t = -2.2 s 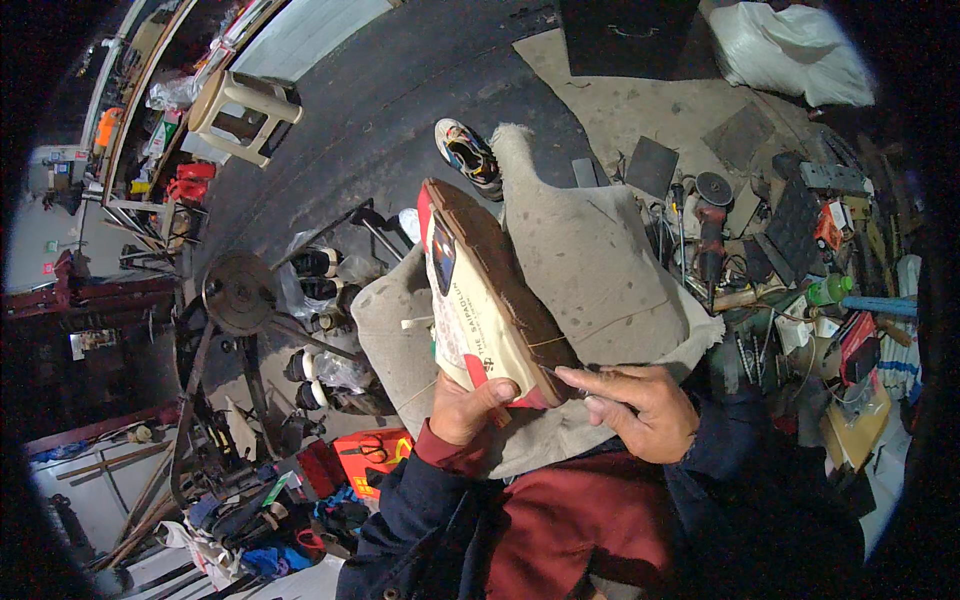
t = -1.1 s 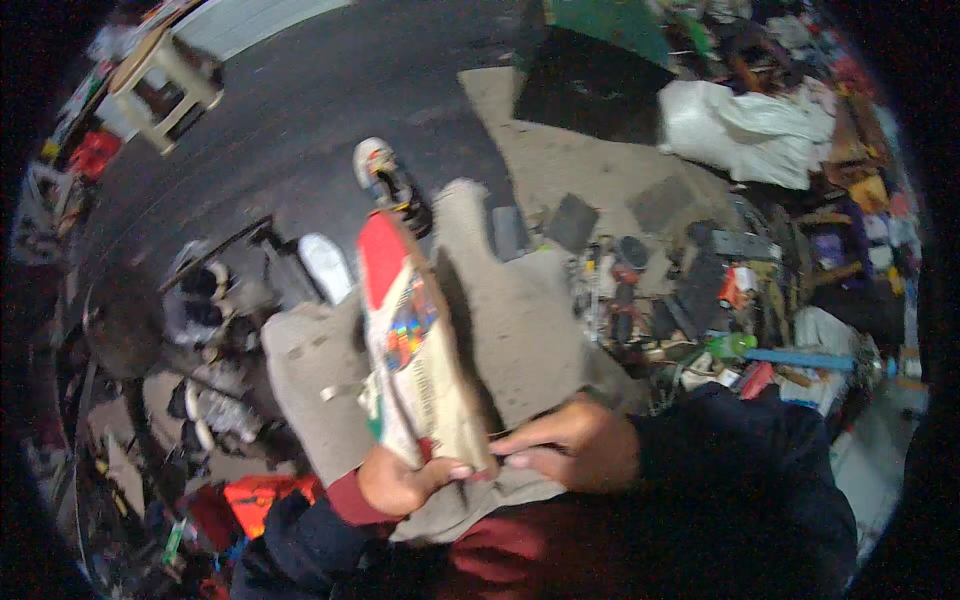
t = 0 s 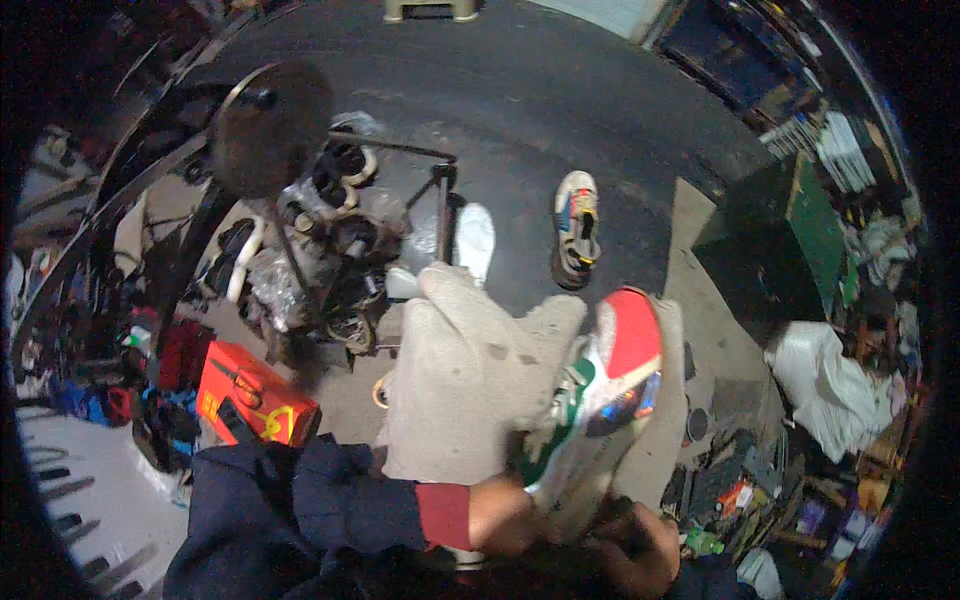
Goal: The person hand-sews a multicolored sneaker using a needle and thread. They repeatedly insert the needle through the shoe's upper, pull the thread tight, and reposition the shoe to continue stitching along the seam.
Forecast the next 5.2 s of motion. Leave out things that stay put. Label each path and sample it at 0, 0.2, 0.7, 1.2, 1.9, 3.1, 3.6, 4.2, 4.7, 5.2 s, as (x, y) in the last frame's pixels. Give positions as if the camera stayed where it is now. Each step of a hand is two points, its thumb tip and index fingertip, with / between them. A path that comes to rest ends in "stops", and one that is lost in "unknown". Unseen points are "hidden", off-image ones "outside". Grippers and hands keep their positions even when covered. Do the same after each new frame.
cream, red and green sneaker: (597, 412) (600, 405) (601, 464) (610, 471) (606, 480) (621, 468) (614, 475) (623, 462) (604, 472) (598, 436)
metal-handled sewing awl needle: (617, 521) (625, 519) (650, 541) (649, 542) (652, 532) (644, 530) (645, 533) (647, 523) (665, 502) (621, 577)
tan sewing thread: hidden hidden hidden hidden hidden (441, 484) (445, 494) (449, 483) (443, 487) (431, 508)
left hand: (539, 535)/(573, 508) (554, 540)/(586, 492) (562, 566)/(584, 529) (548, 532)/(552, 511) (522, 525)/(524, 526) (597, 551)/(583, 515) (599, 550)/(569, 529) (605, 528)/(571, 521) (605, 539)/(568, 527) (585, 488)/(584, 453)
right hand: (588, 541)/(602, 502) (603, 524)/(604, 517) (626, 542)/(634, 536) (630, 539)/(638, 533) (634, 530)/(640, 523) (628, 530)/(633, 519) (625, 534)/(633, 525) (617, 527)/(639, 518) (650, 499)/(668, 503) (651, 586)/(616, 543)

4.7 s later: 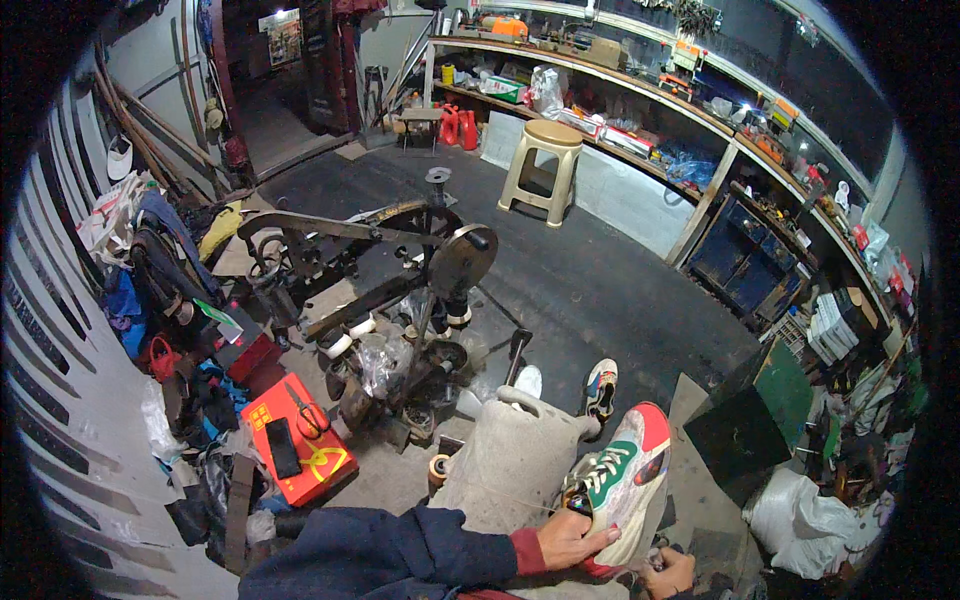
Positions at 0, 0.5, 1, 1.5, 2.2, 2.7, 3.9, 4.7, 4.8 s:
cream, red and green sneaker: (619, 489) (612, 486) (609, 487) (591, 490) (610, 473) (605, 475) (626, 485) (625, 493) (616, 492)
metal-handled sewing awl needle: (654, 561) (633, 566) (631, 545) (622, 547) (630, 556) (625, 558) (746, 592) (664, 531) (630, 541)
tan sewing thread: (510, 495) (511, 492) (506, 483) (540, 478) (626, 545) (619, 546) (610, 538) (535, 477) (524, 476)
left hand: (621, 533)/(586, 548) (602, 517)/(598, 507) (582, 532)/(550, 521) (541, 454)/(533, 480) (616, 558)/(630, 539) (608, 551)/(615, 542) (598, 526)/(595, 528) (407, 363)/(424, 374) (418, 363)/(435, 374)
right hand: (642, 559)/(656, 563) (658, 568)/(628, 539) (602, 553)/(625, 548) (588, 551)/(619, 545) (620, 554)/(627, 552) (617, 559)/(619, 548) (769, 582)/(773, 563) (666, 527)/(638, 539) (604, 540)/(609, 545)

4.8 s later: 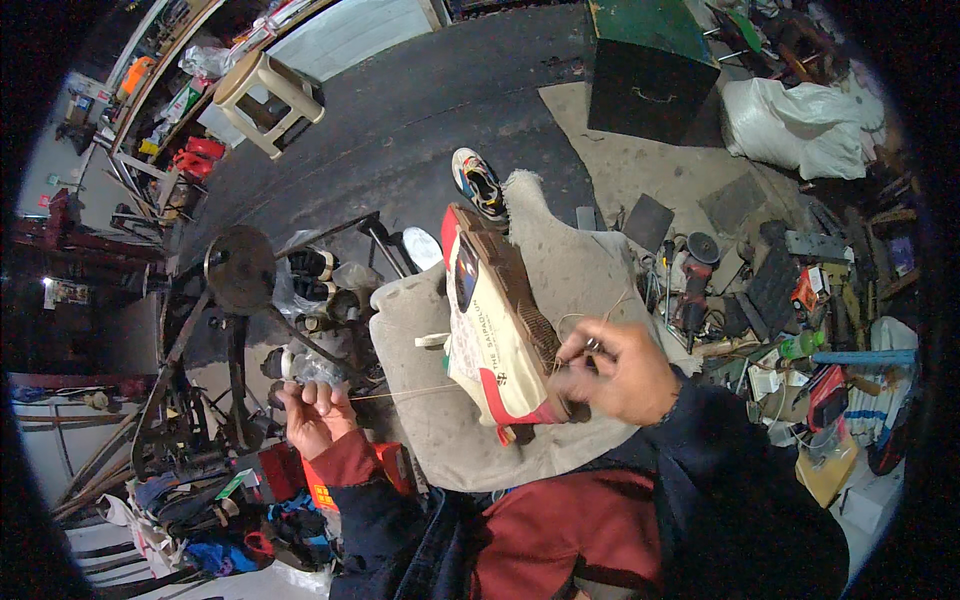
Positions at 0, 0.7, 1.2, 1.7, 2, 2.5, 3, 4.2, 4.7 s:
cream, red and green sneaker: (506, 322) (485, 319) (498, 317) (504, 323) (495, 320) (505, 323) (506, 320) (483, 312) (489, 313)
metal-handled sewing awl needle: (588, 346) (568, 394) (582, 382) (594, 372) (572, 368) (692, 307) (602, 411) (549, 410) (572, 405)
tan sewing thread: (413, 391) (400, 413) (414, 400) (501, 364) (587, 323) (624, 313) (602, 312) stops
left hand: (278, 393)/(292, 387) (302, 376)/(312, 387) (337, 405)/(328, 402) (525, 430)/(507, 377) (516, 409)/(507, 360) (521, 410)/(507, 353) (529, 405)/(513, 343) (506, 423)/(502, 376) (517, 422)/(504, 371)
right hand: (549, 381)/(571, 368) (530, 417)/(565, 403) (542, 406)/(578, 397) (553, 387)/(574, 391) (541, 382)/(562, 378) (685, 311)/(678, 280) (604, 429)/(580, 392) (558, 422)/(539, 413) (584, 417)/(561, 409)

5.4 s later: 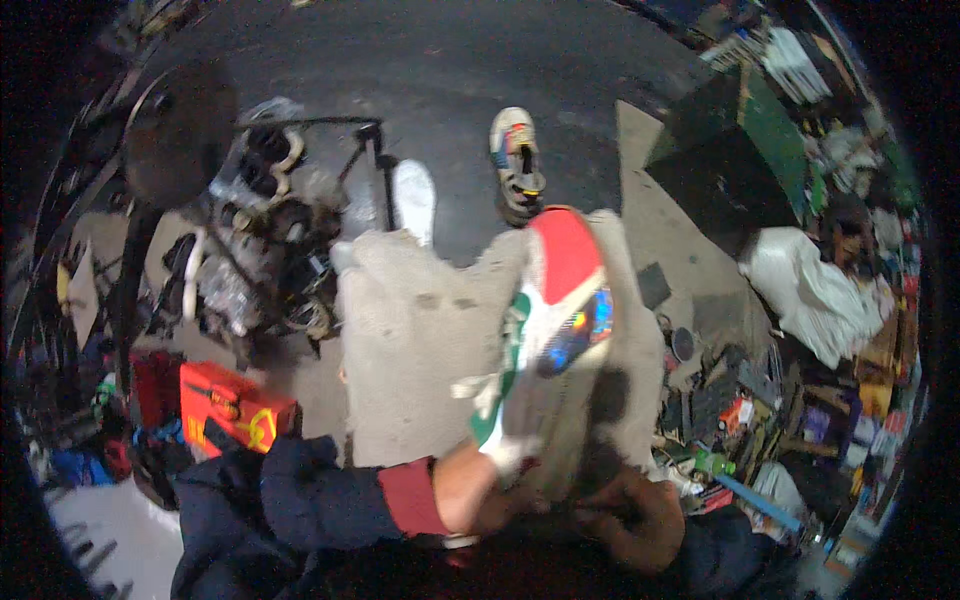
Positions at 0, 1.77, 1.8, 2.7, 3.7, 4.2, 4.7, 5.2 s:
cream, red and green sneaker: (552, 352) (557, 390) (559, 390) (571, 407) (566, 358) (553, 408) stops
metal-handled sewing awl needle: (588, 507) (644, 473) (645, 473) (663, 451) (660, 443) (641, 461) (608, 455) (612, 463)
tan sewing thread: hidden hidden hidden (397, 429) (406, 382) (502, 415) (637, 450) (623, 453)
left hand: (522, 495)/(539, 453) (557, 498)/(556, 464) (554, 498)/(551, 471) (539, 459)/(536, 454) (548, 423)/(570, 394) (555, 509)/(535, 504) (539, 481)/(531, 484) (536, 469)/(513, 485)
right hand: (582, 515)/(591, 497) (619, 479)/(633, 472) (623, 478)/(636, 470) (643, 460)/(653, 449) (636, 452)/(648, 442) (623, 478)/(640, 455) (594, 476)/(618, 445) (595, 489)/(619, 459)

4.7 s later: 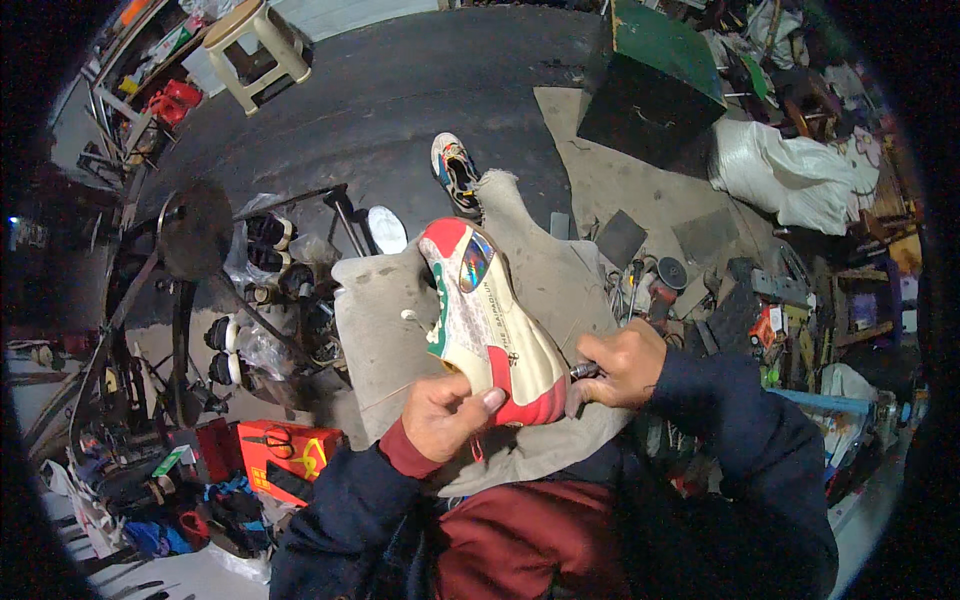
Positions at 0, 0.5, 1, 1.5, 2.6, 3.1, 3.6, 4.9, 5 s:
cream, red and green sneaker: (489, 325) (485, 325) (483, 322) (483, 326) (466, 334) (474, 311) stops
metal-handled sewing awl needle: (582, 371) (575, 370) (581, 366) (646, 395) (567, 379) (567, 406) (578, 403) (729, 335) (721, 340)
tan sewing thread: (578, 342) (573, 352) (568, 361) (587, 373) (392, 374) (555, 387) (541, 383) stops
left hand: (496, 393)/(499, 404) (496, 387)/(486, 410) (492, 386)/(485, 410) (481, 384)/(481, 401) (263, 326)/(284, 347) (529, 411)/(543, 396) (527, 393)/(528, 386) (528, 386)/(526, 382) (529, 383)/(527, 379)
right hand: (577, 395)/(587, 358) (570, 401)/(579, 363) (560, 397)/(593, 356) (665, 410)/(629, 337) (518, 423)/(560, 377) (568, 418)/(570, 400) (581, 411)/(574, 402) (727, 327)/(719, 337) (720, 332)/(723, 342)

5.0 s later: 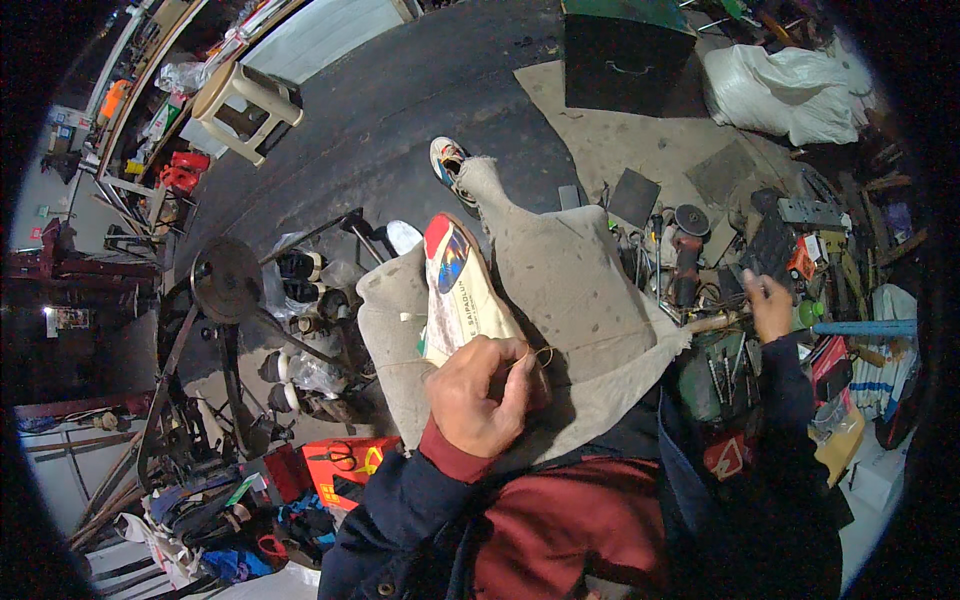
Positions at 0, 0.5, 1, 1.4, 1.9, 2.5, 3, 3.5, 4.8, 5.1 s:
cream, red and green sneaker: (471, 300) (478, 325) (479, 323) (475, 324) (471, 325) (468, 319) (493, 311) (504, 295) (470, 333) hidden
metal-handled sewing awl needle: (751, 280) (611, 352) (574, 346) (565, 363) (559, 367) (544, 368) (580, 347) hidden hidden hidden
tan sewing thread: (555, 354) (554, 353) (385, 392) (382, 397) (406, 386) (413, 379) (447, 359) hidden hidden hidden
left hand: (524, 360)/(521, 355) (280, 395)/(315, 397) (257, 392)/(271, 389) (254, 385)/(266, 394) (311, 351)/(320, 357) (354, 339)/(364, 347) (366, 361)/(351, 363) (508, 373)/(481, 353) (125, 507)/(114, 521) (154, 463)/(159, 529)
right hand: (747, 272)/(755, 282) (583, 376)/(580, 367) (534, 363)/(558, 350) (523, 407)/(564, 376) (521, 406)/(565, 382) (513, 396)/(555, 382) (546, 366)/(577, 360) (569, 317)/(580, 325) (391, 467)/(361, 449) (401, 477)/(379, 467)

